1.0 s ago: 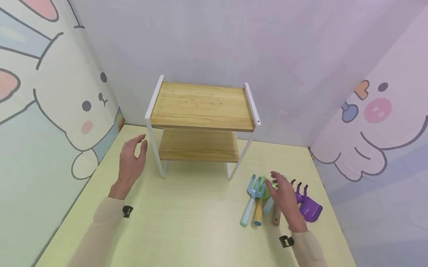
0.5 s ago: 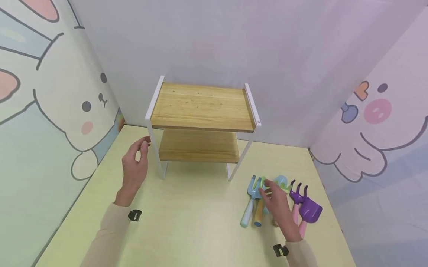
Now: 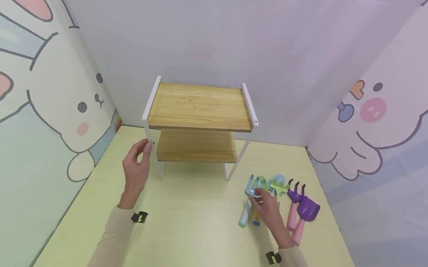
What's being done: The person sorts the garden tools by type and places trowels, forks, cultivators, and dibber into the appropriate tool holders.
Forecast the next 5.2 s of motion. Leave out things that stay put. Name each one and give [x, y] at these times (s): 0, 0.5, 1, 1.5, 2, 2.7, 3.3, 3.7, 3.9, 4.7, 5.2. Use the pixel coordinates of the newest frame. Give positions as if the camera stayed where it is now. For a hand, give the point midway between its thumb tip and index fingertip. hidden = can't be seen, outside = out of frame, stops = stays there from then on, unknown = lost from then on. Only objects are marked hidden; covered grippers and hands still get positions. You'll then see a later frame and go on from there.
light blue garden fork: [251, 199] [251, 199] [249, 199] [251, 199] [252, 199] [254, 195] [258, 189] [261, 186] [262, 185] [257, 180] [246, 171]
right hand: [253, 197] [250, 205] [248, 210] [249, 211] [252, 210] [254, 205] [258, 201] [261, 200] [262, 199] [259, 198] [249, 190]

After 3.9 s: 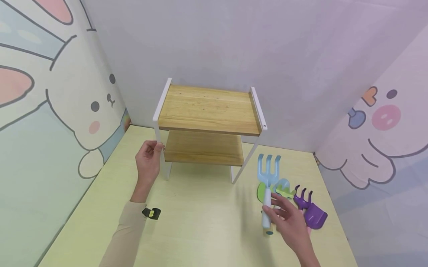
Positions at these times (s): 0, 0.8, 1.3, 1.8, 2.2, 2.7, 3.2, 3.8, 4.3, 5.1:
light blue garden fork: [268, 189] [264, 184] [254, 175] [243, 160] [238, 149] [233, 137] [223, 124] [214, 114] [206, 112] [198, 108]
right hand: [268, 204] [265, 202] [256, 193] [246, 178] [240, 164] [233, 150] [223, 135] [211, 123] [204, 119] [193, 113]

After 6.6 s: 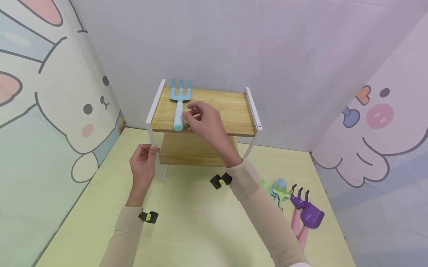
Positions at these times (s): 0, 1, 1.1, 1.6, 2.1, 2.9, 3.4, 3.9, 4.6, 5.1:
right hand: [183, 111] [200, 130] [201, 133] [213, 147] [222, 160] [233, 180] [241, 190] [248, 199] [259, 211] [263, 215]

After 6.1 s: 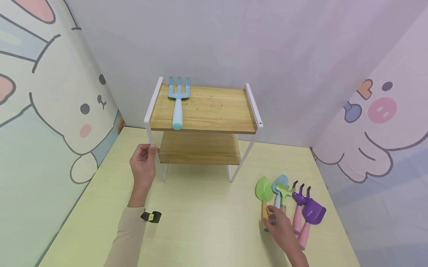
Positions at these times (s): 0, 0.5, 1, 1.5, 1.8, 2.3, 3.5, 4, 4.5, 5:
green trowel with yellow handle: [264, 203] [263, 204] [261, 205] [260, 205] [260, 204] [259, 201] [246, 195] [238, 187] [231, 178] [224, 170]
right hand: [267, 217] [265, 217] [264, 218] [263, 220] [263, 220] [261, 219] [249, 214] [242, 206] [233, 197] [225, 187]

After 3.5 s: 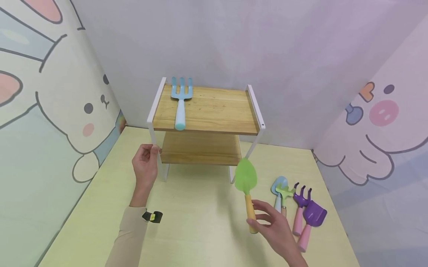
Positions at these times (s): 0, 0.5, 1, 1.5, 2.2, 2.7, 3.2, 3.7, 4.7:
green trowel with yellow handle: [247, 195] [240, 187] [233, 179] [226, 170] [215, 160] [211, 155] [204, 150] [196, 145] [185, 141]
right hand: [251, 214] [243, 206] [235, 197] [227, 188] [216, 176] [210, 169] [203, 162] [195, 155] [181, 150]

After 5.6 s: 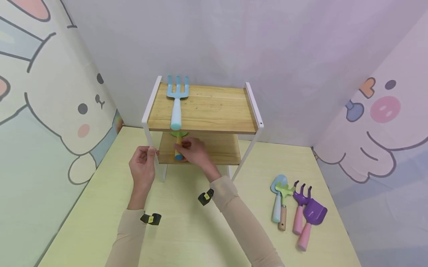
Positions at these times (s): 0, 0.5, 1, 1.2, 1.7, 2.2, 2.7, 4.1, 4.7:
right hand: [175, 145] [184, 147] [193, 154] [196, 157] [206, 166] [216, 176] [226, 185] [269, 197] [282, 203]

